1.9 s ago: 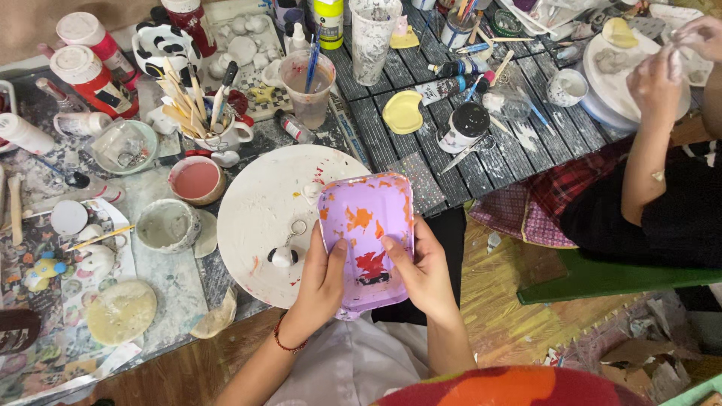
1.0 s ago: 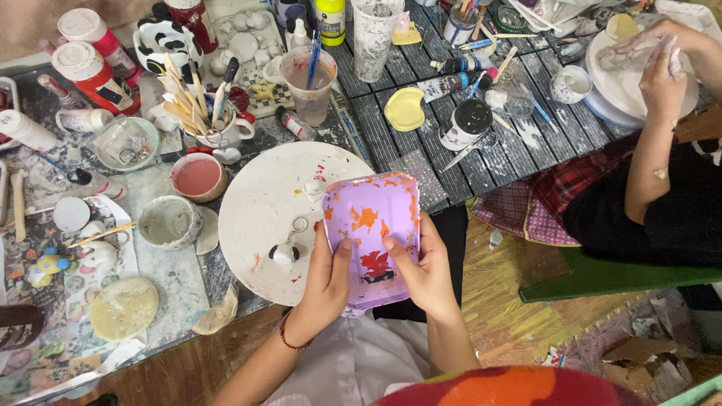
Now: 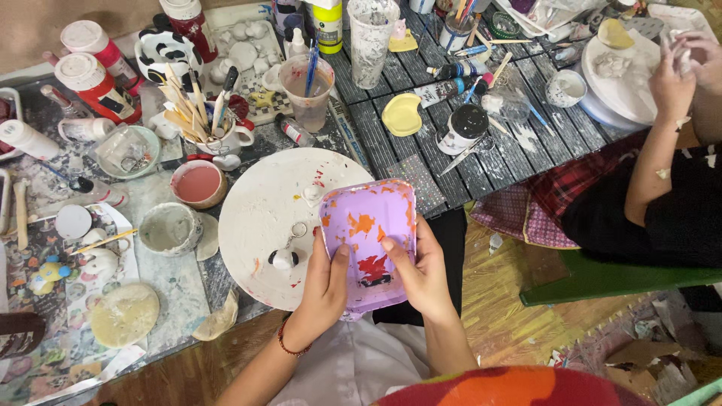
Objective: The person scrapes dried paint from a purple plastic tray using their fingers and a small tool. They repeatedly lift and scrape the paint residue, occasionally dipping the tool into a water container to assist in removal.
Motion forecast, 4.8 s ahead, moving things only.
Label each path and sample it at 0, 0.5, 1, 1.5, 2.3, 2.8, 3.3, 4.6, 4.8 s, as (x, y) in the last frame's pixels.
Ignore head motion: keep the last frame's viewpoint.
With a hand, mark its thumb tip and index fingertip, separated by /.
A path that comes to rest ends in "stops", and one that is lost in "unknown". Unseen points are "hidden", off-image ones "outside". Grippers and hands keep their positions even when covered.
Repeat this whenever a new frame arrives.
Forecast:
purple plastic tray with dried paint: (369, 246) (368, 246) (367, 245) (372, 247) (368, 242) (368, 243) (371, 245) (238, 230) (226, 240)
left hand: (345, 247)/(342, 215) (345, 247)/(340, 216) (343, 246)/(341, 215) (347, 247)/(345, 214) (346, 242)/(342, 217) (346, 244)/(342, 213) (348, 246)/(343, 219) (215, 245)/(201, 216) (200, 249)/(186, 219)
right hand: (387, 240)/(389, 212) (385, 241)/(390, 215) (387, 237)/(388, 207) (387, 235)/(390, 202) (379, 232)/(384, 206) (383, 234)/(384, 211) (384, 234)/(386, 211) (371, 232)/(364, 230) (346, 235)/(347, 233)

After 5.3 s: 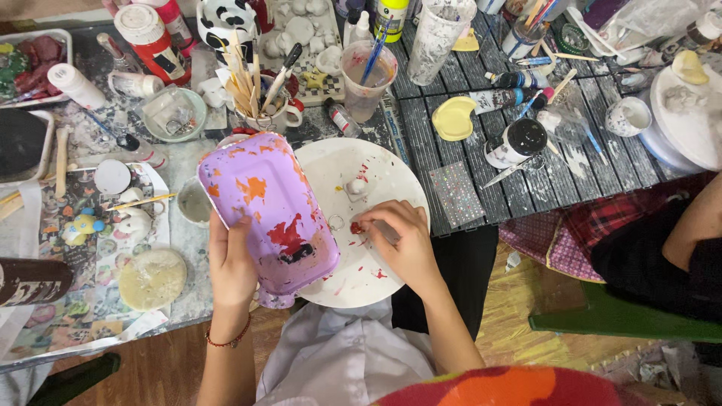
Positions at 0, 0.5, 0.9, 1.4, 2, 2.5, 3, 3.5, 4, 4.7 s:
purple plastic tray with dried paint: (269, 213) (274, 213) (275, 214) (279, 215) (281, 215) (273, 215) (338, 231) (393, 247) (403, 248) (413, 246)
left hand: (243, 220)/(237, 190) (248, 220)/(243, 189) (250, 219)/(243, 190) (255, 221)/(248, 190) (256, 221)/(248, 186) (249, 222)/(241, 190) (314, 235)/(307, 203) (367, 249)/(365, 220) (377, 249)/(379, 226) (386, 245)/(389, 220)
right hand: (369, 229)/(362, 221) (365, 239)/(367, 230) (361, 232)/(358, 224) (366, 231)/(357, 221) (357, 237)/(356, 229) (362, 236)/(355, 225) (388, 232)/(384, 203) (398, 238)/(408, 209) (405, 237)/(420, 209) (418, 233)/(430, 207)

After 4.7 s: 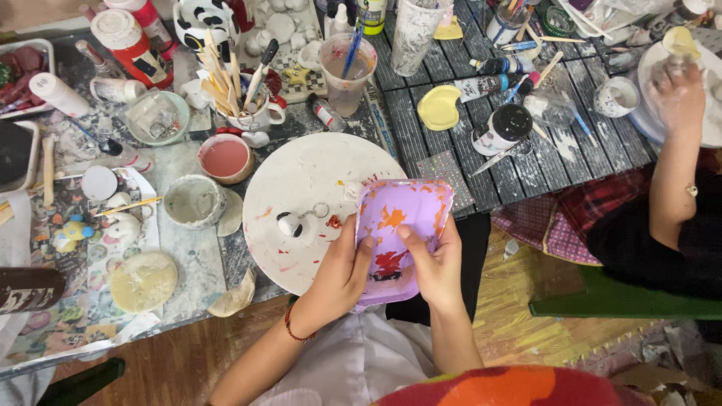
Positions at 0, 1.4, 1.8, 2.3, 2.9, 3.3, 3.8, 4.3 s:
left hand: (371, 240)/(374, 216) (378, 239)/(381, 217) (379, 239)/(380, 218) (382, 236)/(386, 215) (383, 237)/(385, 210) (384, 235)/(380, 204) (385, 233)/(383, 203) (391, 230)/(392, 199)
right hand: (403, 227)/(415, 200) (407, 219)/(416, 191) (417, 214)/(417, 193) (415, 212)/(417, 191) (419, 212)/(422, 194) (424, 220)/(425, 201) (423, 214)/(425, 194) (423, 214)/(427, 193)

